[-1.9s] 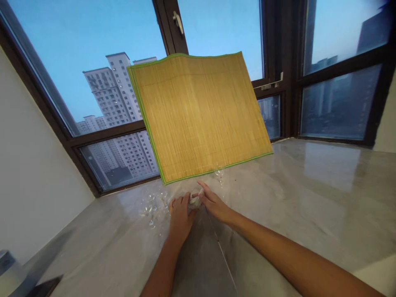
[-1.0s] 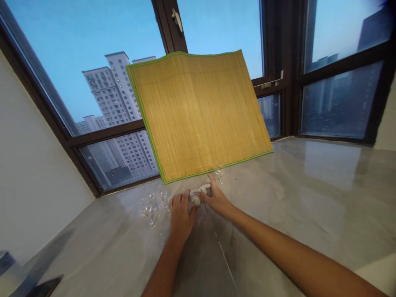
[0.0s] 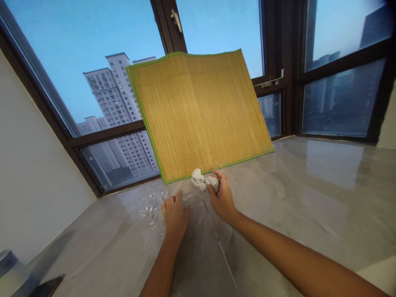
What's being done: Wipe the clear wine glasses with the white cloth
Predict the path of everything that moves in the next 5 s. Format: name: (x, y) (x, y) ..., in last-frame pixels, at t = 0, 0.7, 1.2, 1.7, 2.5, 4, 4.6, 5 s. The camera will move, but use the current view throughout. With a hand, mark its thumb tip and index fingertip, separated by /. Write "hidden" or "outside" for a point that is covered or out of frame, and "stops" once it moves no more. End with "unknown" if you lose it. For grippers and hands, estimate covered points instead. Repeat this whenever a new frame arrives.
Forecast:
white cloth: (204, 181) (202, 184) (205, 185) (200, 190) (198, 201) (205, 219) stops
clear wine glass: (184, 200) (192, 197) (190, 196) (191, 199) (192, 203) (196, 199) (222, 176) (224, 175)
left hand: (185, 205)/(182, 192) (196, 205)/(190, 191) (194, 203)/(184, 191) (194, 208)/(188, 192) (197, 209)/(196, 194) (197, 205)/(187, 187) (156, 198)/(133, 205) (153, 201)/(133, 212)
right hand: (208, 186)/(211, 173) (210, 189)/(207, 176) (207, 188)/(208, 174) (204, 198)/(198, 181) (196, 199)/(195, 184) (195, 200)/(200, 178) (216, 176)/(227, 167) (217, 175)/(229, 167)

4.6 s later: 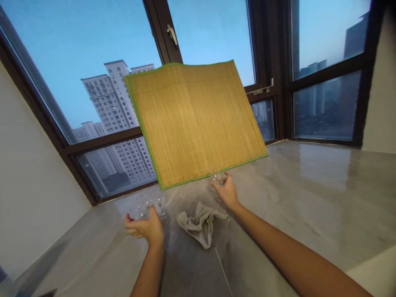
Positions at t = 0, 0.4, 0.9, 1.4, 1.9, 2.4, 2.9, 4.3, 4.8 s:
white cloth: (201, 224) (201, 224) (201, 224) (198, 223) (198, 199) (192, 202) (190, 205) (196, 212) (198, 208)
clear wine glass: (141, 217) (140, 218) (142, 219) (166, 207) (181, 208) (184, 206) (184, 208) (186, 209) (187, 205)
left hand: (153, 205)/(130, 212) (150, 207)/(130, 219) (149, 214)/(137, 214) (172, 208)/(164, 199) (181, 214)/(179, 201) (186, 214)/(182, 201) (186, 214)/(180, 202) (189, 219)/(189, 203) (194, 214)/(190, 198)
right hand: (212, 181)/(223, 172) (214, 180)/(225, 172) (209, 184)/(220, 169) (203, 220)/(199, 196) (204, 198)/(202, 181) (197, 201)/(194, 190) (191, 218)/(190, 189) (200, 220)/(190, 193) (200, 209)/(193, 192)

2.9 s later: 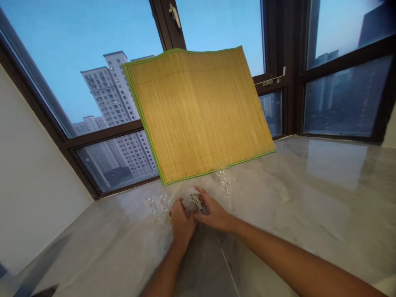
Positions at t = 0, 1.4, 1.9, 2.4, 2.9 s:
white cloth: (195, 204) (201, 211) (203, 206) (203, 205) (201, 202)
left hand: (189, 211)/(183, 199) (192, 217)/(192, 201) (197, 212)/(194, 195) (195, 208)/(191, 193) (198, 207)/(189, 193)
right hand: (195, 217)/(194, 187) (205, 219)/(194, 190) (205, 208)/(197, 189) (204, 203)/(198, 188) (204, 200)/(200, 187)

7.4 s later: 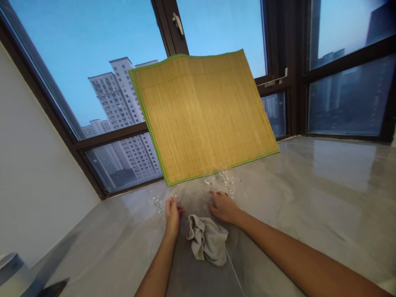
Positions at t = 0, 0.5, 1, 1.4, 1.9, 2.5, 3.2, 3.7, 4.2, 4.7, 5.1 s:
white cloth: (207, 240) (207, 240) (204, 244) (205, 211) (200, 204) (205, 200) (203, 201) (200, 200) (203, 201) stops
clear wine glass: (176, 199) (179, 198) (179, 199) (182, 199) (194, 203) (195, 202) (196, 203) stops
left hand: (175, 197)/(176, 199) (180, 197)/(180, 198) (184, 198)/(180, 198) (186, 199)/(180, 196) (196, 207)/(190, 196) (198, 206)/(191, 195) (201, 207)/(199, 196) (200, 207)/(197, 197) (203, 212)/(197, 197) (204, 212)/(202, 196) (201, 206)/(200, 195)
right hand: (210, 205)/(210, 192) (209, 206)/(210, 192) (196, 247)/(188, 221) (213, 212)/(202, 192) (213, 207)/(209, 187) (208, 199)/(207, 183) (202, 204)/(203, 183) (202, 203)/(199, 186) (205, 194)/(201, 189) stops

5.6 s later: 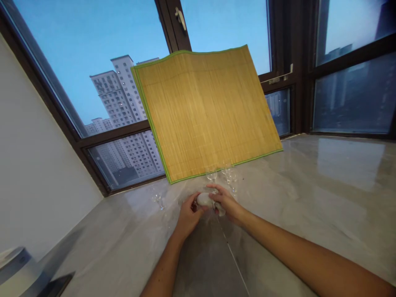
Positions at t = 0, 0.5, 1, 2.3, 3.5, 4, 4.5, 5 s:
white cloth: (208, 200) (208, 200) (209, 199) (209, 198) (215, 229) stops
clear wine glass: (200, 200) (200, 200) (200, 199) (199, 198) (198, 193) (218, 184) (226, 182) (226, 179)
left hand: (206, 207)/(201, 193) (205, 208)/(199, 192) (204, 207)/(198, 192) (201, 206)/(196, 191) (194, 197)/(192, 190) (195, 201)/(190, 187) (163, 202)/(151, 201) (167, 199)/(162, 197)
right hand: (208, 194)/(207, 186) (209, 192)/(207, 186) (209, 192)/(208, 185) (211, 192)/(210, 184) (202, 202)/(206, 180) (210, 188)/(218, 172) (213, 186)/(220, 172) (213, 185)/(218, 171)

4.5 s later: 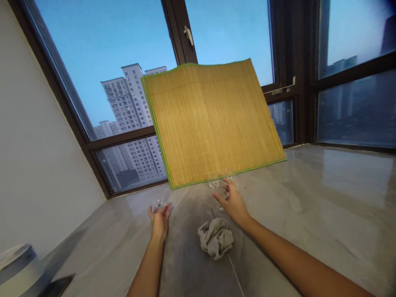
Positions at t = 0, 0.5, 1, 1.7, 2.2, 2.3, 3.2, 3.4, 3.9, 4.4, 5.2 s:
white cloth: (215, 238) (215, 238) (215, 238) (215, 238) (215, 238) (215, 238) (215, 238) (215, 238) (212, 238) (215, 201) (205, 205)
clear wine glass: (159, 205) (165, 205) (183, 202) (184, 203) (185, 204) (184, 204) (185, 205) (185, 204) (187, 205) (197, 210) (195, 210)
left hand: (165, 207)/(153, 205) (168, 204)/(164, 201) (185, 208)/(183, 198) (186, 209)/(184, 199) (186, 209)/(185, 199) (185, 209)/(184, 199) (186, 210)/(185, 200) (187, 209)/(186, 200) (187, 209)/(186, 200) (194, 219)/(199, 205) (194, 216)/(197, 205)
right hand: (214, 193)/(222, 179) (215, 193)/(220, 178) (216, 192)/(221, 178) (219, 192)/(220, 180) (223, 194)/(222, 179) (223, 193)/(221, 180) (214, 209)/(217, 209) (212, 207)/(215, 206) (207, 241)/(202, 216) (217, 204)/(212, 189) (212, 210)/(203, 192)

